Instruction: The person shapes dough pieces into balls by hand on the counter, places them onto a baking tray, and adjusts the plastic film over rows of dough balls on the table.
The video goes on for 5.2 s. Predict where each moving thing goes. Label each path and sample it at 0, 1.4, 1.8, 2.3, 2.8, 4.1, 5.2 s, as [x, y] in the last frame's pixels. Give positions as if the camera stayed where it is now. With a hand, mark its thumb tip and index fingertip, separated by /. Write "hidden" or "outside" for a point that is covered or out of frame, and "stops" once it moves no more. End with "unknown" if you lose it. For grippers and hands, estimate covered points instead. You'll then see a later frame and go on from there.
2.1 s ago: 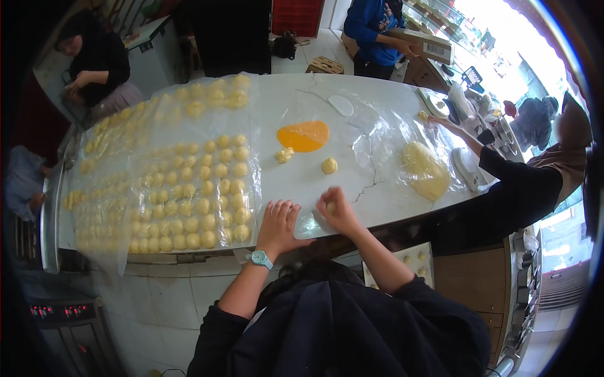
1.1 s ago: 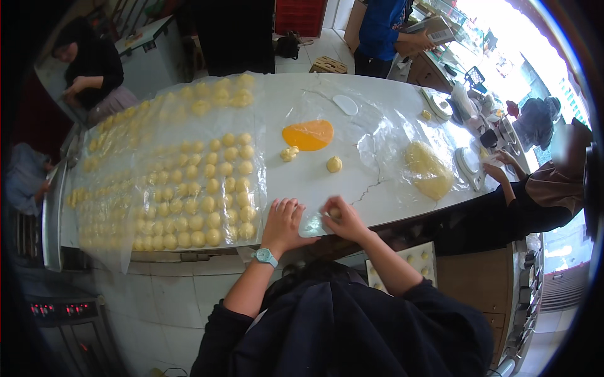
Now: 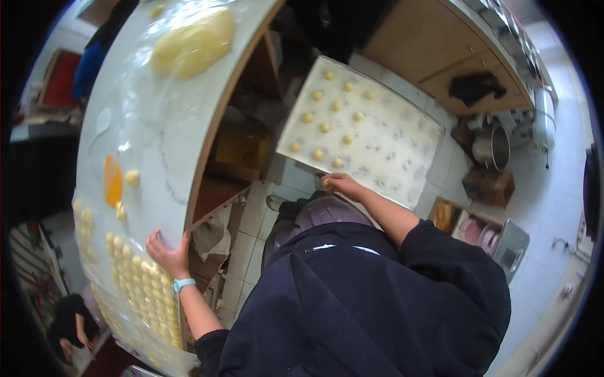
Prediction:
yellow dough ball: [133, 177] [133, 177] [142, 174] [152, 170] [163, 167] [153, 197] hidden
left hand: [183, 230]/[157, 229] [198, 221]/[167, 221] [199, 217]/[169, 216] stops
right hand: [325, 180]/[321, 179] [140, 174]/[130, 172] [158, 187]/[154, 181] [166, 180]/[164, 176] [163, 157]/[161, 154] [151, 184]/[134, 165] [148, 163]/[139, 159]

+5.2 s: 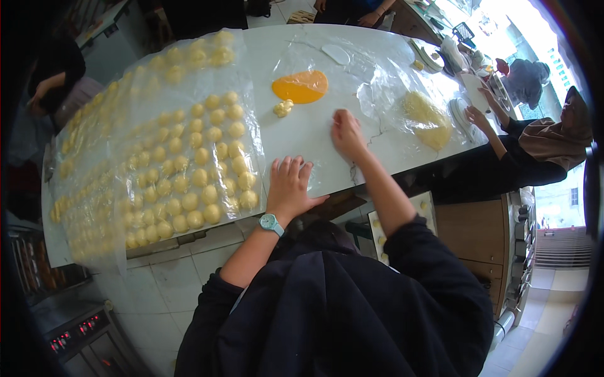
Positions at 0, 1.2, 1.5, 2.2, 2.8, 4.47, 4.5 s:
yellow dough ball: hidden [348, 150] [336, 154] [348, 174] [357, 192] hidden hidden
yellow dough ball: [283, 108] [283, 108] [283, 108] [283, 108] [283, 108] [294, 96] [297, 95]
left hand: [325, 193]/[310, 163] [321, 194]/[306, 163] [322, 193]/[306, 163] [324, 194]/[310, 163] [305, 194]/[295, 166] [320, 197]/[307, 166] [320, 198]/[306, 166]
right hand: [335, 123]/[337, 113] [341, 147]/[344, 135] [330, 153]/[334, 134] [338, 127]/[340, 119] [352, 196]/[357, 174] [294, 94]/[288, 88] [304, 85]/[297, 81]

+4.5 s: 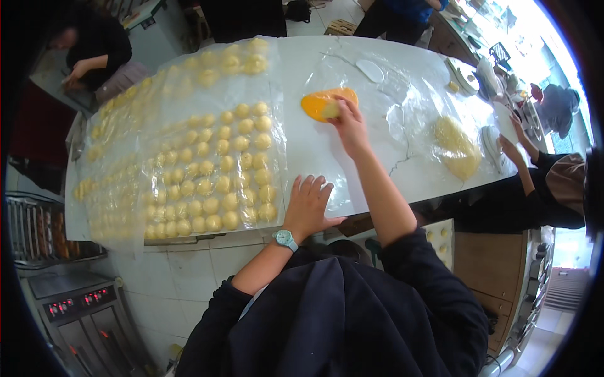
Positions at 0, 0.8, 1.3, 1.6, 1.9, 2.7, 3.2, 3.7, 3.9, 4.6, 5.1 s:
yellow dough ball: [330, 110] hidden hidden hidden [378, 168] [362, 181] [371, 173] [373, 184] [380, 209] [392, 271] [423, 285]
left hand: [341, 216]/[331, 184] [348, 217]/[335, 179] [346, 216]/[333, 179] [348, 217]/[334, 179] [344, 217]/[331, 181] [341, 215]/[329, 181] [343, 214]/[331, 181] [342, 214]/[330, 182] [346, 214]/[334, 181] [317, 199]/[314, 171] [303, 193]/[297, 164]
right hand: [338, 101]/[332, 95] [364, 133]/[367, 129] [343, 141]/[349, 138] [362, 136]/[366, 133] [370, 163]/[376, 162] [354, 178]/[359, 168] [364, 170]/[374, 151] [367, 183]/[373, 171] [362, 147]/[367, 138] [390, 266]/[385, 261] [416, 282]/[423, 282]

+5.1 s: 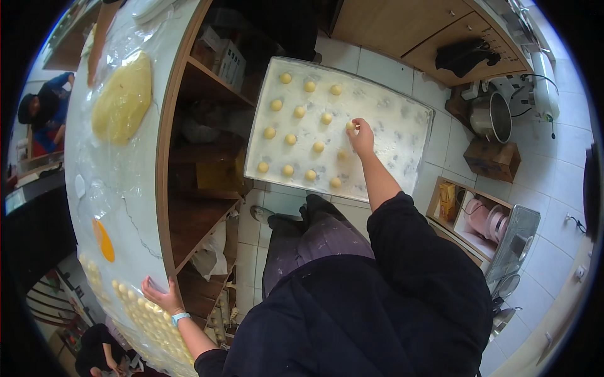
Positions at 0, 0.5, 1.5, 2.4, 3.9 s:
yellow dough ball: [88, 76] [88, 76] [88, 76] [124, 256] [119, 261]
left hand: [169, 274]/[147, 275] [178, 269]/[152, 271] [194, 273]/[169, 272] [178, 277]/[158, 278] [294, 276]/[298, 276]
right hand: [346, 128]/[354, 118] [338, 154]/[339, 148] [102, 58]/[118, 32] [137, 257]/[122, 255] [130, 219]/[126, 214]

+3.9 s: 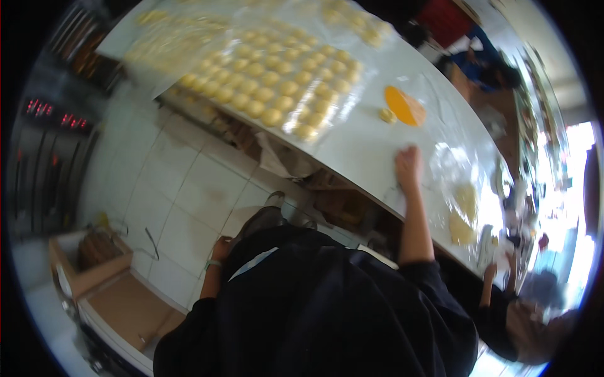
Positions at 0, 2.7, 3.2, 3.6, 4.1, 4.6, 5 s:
yellow dough ball: [387, 116] [387, 116] [387, 116] [387, 116] [379, 134] [370, 151] [377, 157]
right hand: [398, 151]/[403, 150] [362, 316]/[366, 319] [395, 271]/[384, 273] [383, 118]/[383, 113] [381, 131]/[392, 130] [365, 146]/[372, 148] [363, 153]/[371, 154]

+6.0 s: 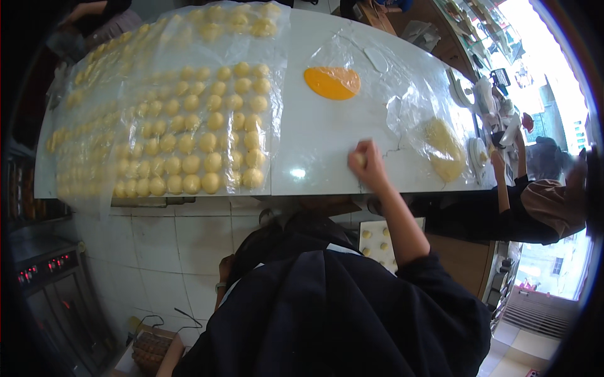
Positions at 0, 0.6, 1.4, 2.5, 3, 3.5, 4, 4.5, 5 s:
yellow dough ball: [360, 160] [345, 154] [334, 153] [358, 294] [361, 297] [361, 297] [361, 297] hidden hidden
left hand: [232, 250]/[230, 251] [231, 248]/[229, 246] [227, 262]/[226, 256] [219, 253]/[212, 253] [224, 251]/[218, 251] [224, 228]/[217, 229] [246, 229]/[241, 228] [240, 223]/[236, 222] [237, 211]/[235, 210]
right hand: [352, 152]/[358, 145] [349, 135]/[365, 117] [326, 160]/[343, 132] [349, 290]/[356, 289] [352, 299]/[357, 296] [354, 295]/[359, 291] [363, 295]/[362, 296] [367, 244]/[369, 241] [418, 173]/[411, 176]

